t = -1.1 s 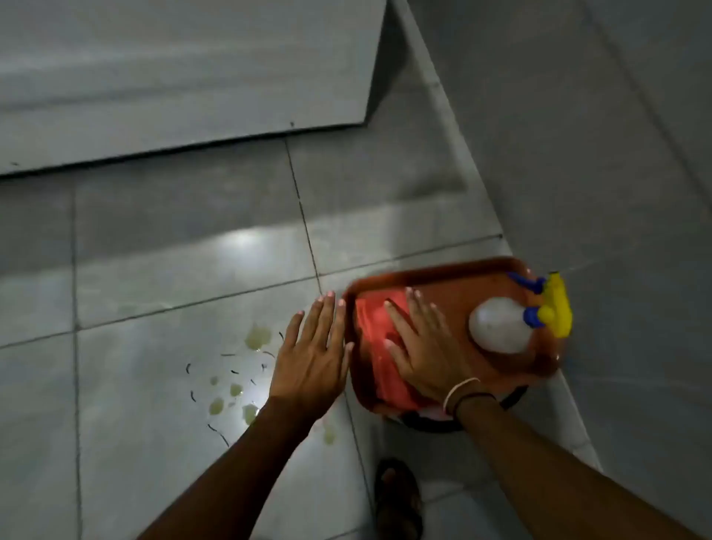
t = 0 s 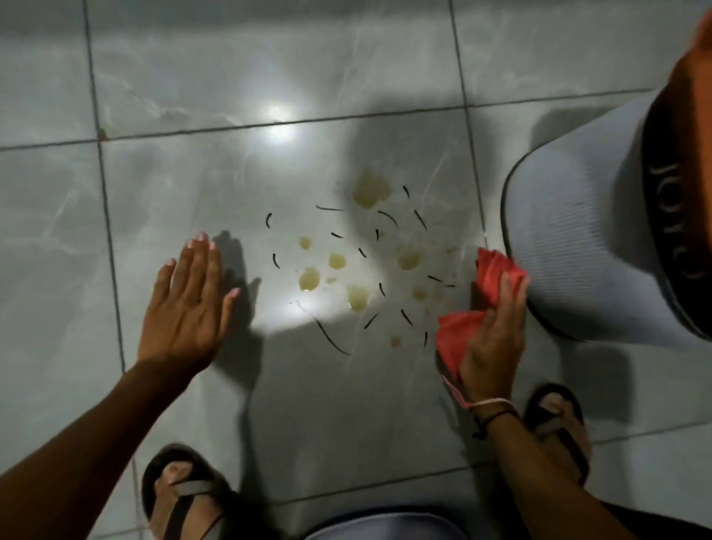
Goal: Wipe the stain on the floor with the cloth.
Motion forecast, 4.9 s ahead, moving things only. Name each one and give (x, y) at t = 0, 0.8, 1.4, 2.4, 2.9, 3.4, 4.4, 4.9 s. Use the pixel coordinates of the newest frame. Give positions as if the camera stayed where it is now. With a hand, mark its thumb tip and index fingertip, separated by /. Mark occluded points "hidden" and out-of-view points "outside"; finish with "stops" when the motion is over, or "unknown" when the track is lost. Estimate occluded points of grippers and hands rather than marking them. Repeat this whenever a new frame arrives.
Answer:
red cloth: (476, 317) (412, 337) (428, 269) (368, 296) (339, 310) (340, 255) (311, 194) (302, 224)
left hand: (228, 289)/(201, 246) (205, 294)/(184, 257) (202, 294)/(183, 256) (203, 291)/(188, 262) (204, 293)/(187, 258) (203, 295)/(184, 262) (201, 293)/(183, 257) (201, 293)/(183, 256)
right hand: (475, 303)/(505, 276) (404, 342)/(400, 303) (421, 272)/(415, 237) unknown

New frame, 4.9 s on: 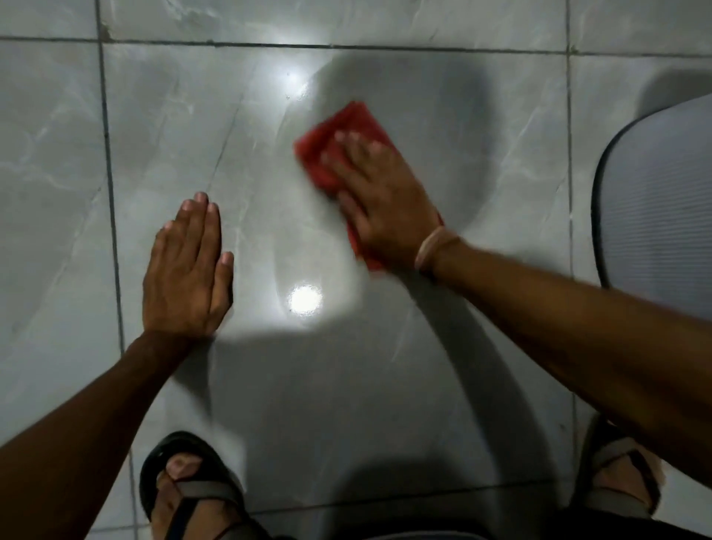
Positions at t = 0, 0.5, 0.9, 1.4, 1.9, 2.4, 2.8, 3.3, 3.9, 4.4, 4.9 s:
red cloth: (356, 180) (333, 168) (344, 218) (390, 212) (406, 195) (420, 201) (401, 309) (354, 204) (395, 312) (455, 345) (427, 314)
left hand: (222, 254)/(202, 205) (222, 254)/(202, 206) (220, 252)/(199, 205) (228, 254)/(204, 203) (233, 258)/(206, 202) (231, 257)/(205, 203) (230, 257)/(205, 204) (230, 259)/(204, 204) (228, 257)/(205, 203) (231, 258)/(206, 204) (276, 262)/(220, 191)
right hand: (346, 196)/(333, 156) (311, 257)/(283, 242) (352, 227)/(320, 205) (390, 221)/(367, 185) (407, 205)/(385, 171) (423, 210)/(410, 167) (411, 315)/(380, 289) (366, 218)/(335, 184) (404, 326)/(380, 289) (450, 363)/(445, 315) (416, 247)/(414, 216)

